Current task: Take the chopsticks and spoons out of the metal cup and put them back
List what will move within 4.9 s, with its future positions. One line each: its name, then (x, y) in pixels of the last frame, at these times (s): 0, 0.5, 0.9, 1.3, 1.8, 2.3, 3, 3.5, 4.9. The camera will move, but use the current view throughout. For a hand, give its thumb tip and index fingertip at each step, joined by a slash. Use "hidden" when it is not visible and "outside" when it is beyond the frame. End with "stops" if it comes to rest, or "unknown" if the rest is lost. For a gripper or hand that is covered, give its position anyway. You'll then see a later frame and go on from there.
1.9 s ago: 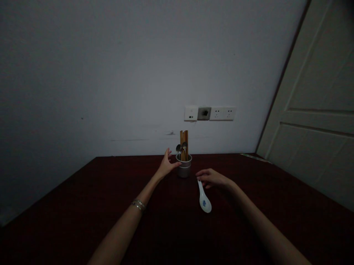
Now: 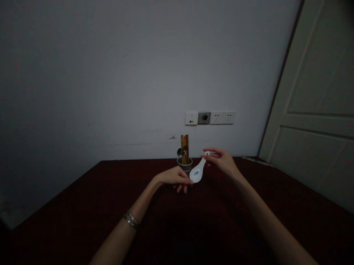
white ceramic spoon: (199, 169) (195, 167) (189, 170) (184, 175) (184, 179) (188, 180) (194, 150) (191, 150) (188, 161)
left hand: (193, 184)/(192, 190) (186, 173)/(186, 177) (180, 160)/(178, 167) (184, 159)/(184, 163) (185, 163)/(186, 168) (177, 156)/(180, 159) (187, 168)/(178, 154) (188, 172)/(181, 157) (188, 174)/(182, 159)
right hand: (202, 156)/(203, 151) (202, 160)/(201, 154) (193, 175)/(189, 164) (182, 181)/(180, 170) (188, 167)/(187, 168) (190, 167)/(188, 169) (198, 141)/(198, 144) (195, 143)/(196, 145) (190, 159)/(191, 160)

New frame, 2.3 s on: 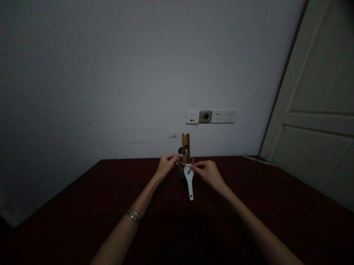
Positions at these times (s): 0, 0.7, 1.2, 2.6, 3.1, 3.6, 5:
white ceramic spoon: (189, 179) (195, 149) (193, 149) (189, 160) stops
left hand: (178, 155)/(181, 158) (188, 167)/(179, 153) (189, 171)/(182, 156) stops
right hand: (191, 166)/(189, 168) (200, 140)/(199, 143) (196, 141)/(197, 144) (191, 158)/(192, 159) (192, 158)/(192, 157) (193, 156)/(194, 157) (213, 188)/(211, 182)

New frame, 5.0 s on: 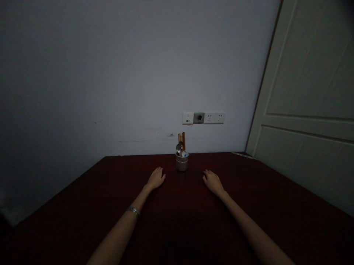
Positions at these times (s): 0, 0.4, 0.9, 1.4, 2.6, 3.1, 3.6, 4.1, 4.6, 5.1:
metal cup: (182, 163) (182, 163) (182, 163) (182, 163) (182, 162) (182, 163) (183, 162) (162, 158) (120, 166) (110, 175)
white ceramic spoon: (184, 155) (184, 155) (184, 155) (184, 155) (184, 155) (185, 154) (185, 154) (164, 150) (122, 157) (112, 165)
metal spoon: (179, 150) (179, 150) (179, 150) (179, 150) (179, 150) (179, 150) (179, 150) (157, 146) (115, 154) (105, 161)
left hand: (166, 175)/(164, 169) (165, 175)/(163, 168) (165, 175)/(163, 170) (165, 175)/(164, 170) (183, 162)/(174, 152) (186, 160)/(179, 152) (187, 160)/(181, 153) (165, 155)/(159, 150) (124, 163)/(118, 157) (113, 171)/(107, 164)

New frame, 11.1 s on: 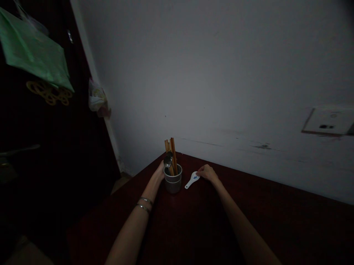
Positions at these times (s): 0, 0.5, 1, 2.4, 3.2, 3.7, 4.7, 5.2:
metal spoon: (168, 163) (168, 163) (168, 163) (168, 159) (171, 160) (174, 161) (210, 176) (211, 188)
left hand: (174, 157)/(175, 159) (172, 159)/(175, 159) (167, 158)/(168, 159) (167, 159)/(166, 162) (168, 150)/(167, 151) (169, 173)/(164, 157) (175, 177)/(171, 162) (175, 177)/(171, 160)

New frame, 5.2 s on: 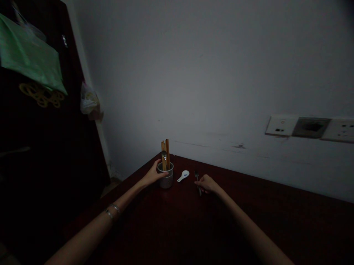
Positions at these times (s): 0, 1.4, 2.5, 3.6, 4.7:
metal spoon: (164, 158) (164, 159) (165, 159) (190, 189) (166, 211)
right hand: (194, 183)/(201, 188) (168, 164)/(169, 164) (165, 164)/(168, 164) (189, 188)/(188, 188) (173, 213)/(171, 211)

